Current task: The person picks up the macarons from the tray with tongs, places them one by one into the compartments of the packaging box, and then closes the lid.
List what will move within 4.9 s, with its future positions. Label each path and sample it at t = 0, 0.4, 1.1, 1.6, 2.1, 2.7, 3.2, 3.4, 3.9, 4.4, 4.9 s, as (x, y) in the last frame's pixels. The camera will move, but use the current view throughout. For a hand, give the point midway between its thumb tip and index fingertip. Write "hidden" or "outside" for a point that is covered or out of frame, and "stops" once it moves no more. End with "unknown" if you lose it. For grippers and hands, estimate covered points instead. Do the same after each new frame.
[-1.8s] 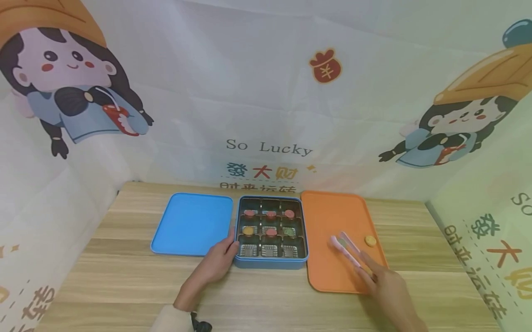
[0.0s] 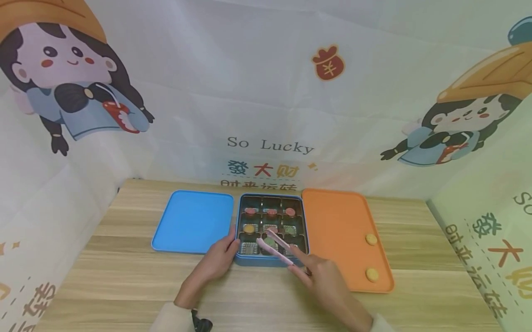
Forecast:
pink tongs: (281, 248) (271, 250) (264, 250) (265, 250) (284, 244) (323, 240) (344, 246) (355, 248) (377, 254) (374, 256) (379, 252)
green macaron: (269, 242) (260, 244) (254, 246) (249, 247) stops
right hand: (283, 250) (273, 251) (267, 251) (267, 250) (284, 245) (318, 241) (337, 246) (348, 248) (368, 252) (365, 255) (370, 250)

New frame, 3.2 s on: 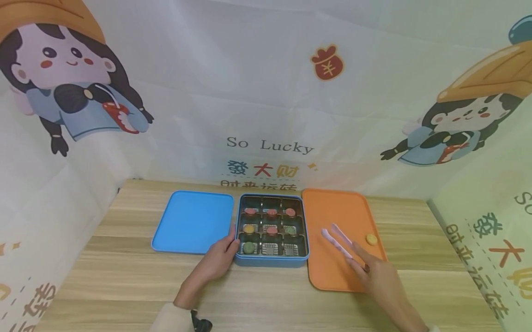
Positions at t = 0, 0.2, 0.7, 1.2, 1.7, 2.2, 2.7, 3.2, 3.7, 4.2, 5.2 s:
pink tongs: (344, 246) (356, 248) (377, 255) (374, 256) (379, 252) (383, 255) (377, 253) (361, 248) (347, 245) (335, 245) (311, 249)
yellow macaron: (372, 239) (372, 239) (372, 239) (372, 239) (372, 239) (370, 239) (363, 237) (345, 231) (330, 228) (316, 228) (292, 235)
right hand: (337, 246) (348, 248) (368, 252) (366, 255) (371, 251) (375, 254) (367, 252) (353, 249) (340, 247) (329, 246) (308, 251)

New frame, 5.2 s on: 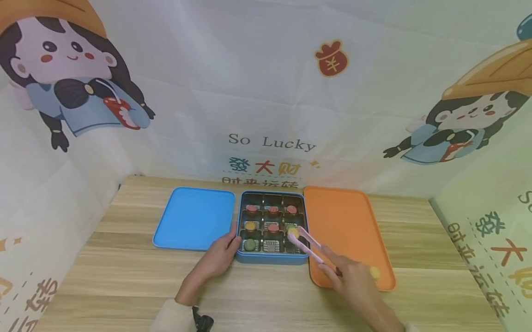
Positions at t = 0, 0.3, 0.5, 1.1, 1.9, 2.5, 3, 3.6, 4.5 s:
pink tongs: (313, 247) (304, 249) (298, 250) (295, 251) (295, 252) (323, 250) (352, 255) (375, 271) (390, 283)
yellow macaron: (293, 232) (285, 235) (280, 238) (277, 240) (272, 247) stops
right hand: (310, 249) (304, 251) (300, 252) (296, 253) (295, 253) (323, 251) (349, 258) (368, 271) (384, 283)

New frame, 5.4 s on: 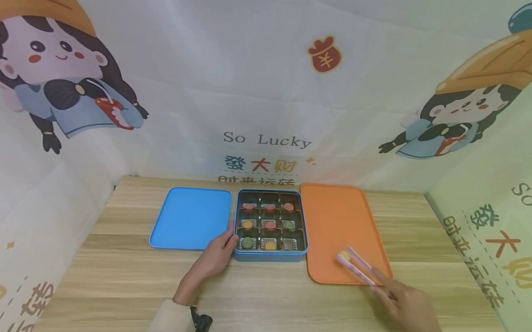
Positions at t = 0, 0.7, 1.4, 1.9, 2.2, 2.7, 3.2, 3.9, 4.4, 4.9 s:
pink tongs: (362, 268) (333, 257) (319, 252) (315, 249) (315, 249) (314, 249) (324, 242) (337, 245) stops
yellow macaron: (343, 256) (316, 245) (302, 241) (298, 240) (297, 239) (289, 244) stops
right hand: (358, 272) (335, 260) (320, 254) (316, 251) (314, 249) (313, 249) (322, 244) (332, 249) (331, 260) (331, 259)

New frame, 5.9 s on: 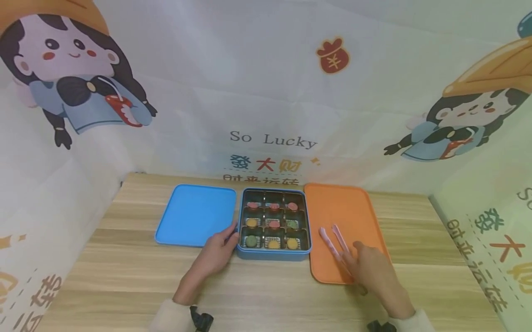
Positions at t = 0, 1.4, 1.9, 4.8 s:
left hand: (233, 221) (171, 200) (165, 203) (172, 202)
right hand: (335, 245) (257, 212) (232, 215) (238, 209)

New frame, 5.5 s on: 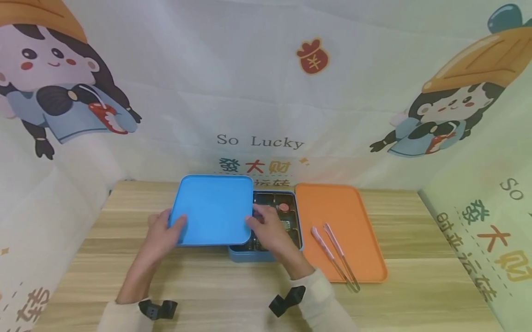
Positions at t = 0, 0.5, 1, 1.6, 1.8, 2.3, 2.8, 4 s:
blue box lid: (212, 210) (226, 208) (237, 203) (243, 190) (244, 186) (249, 193) (257, 199) (263, 217)
left hand: (178, 207) (188, 204) (195, 199) (195, 188) (193, 186) (201, 188) (213, 196) (227, 213)
right hand: (244, 207) (259, 207) (270, 202) (277, 191) (280, 187) (285, 187) (288, 191) (285, 208)

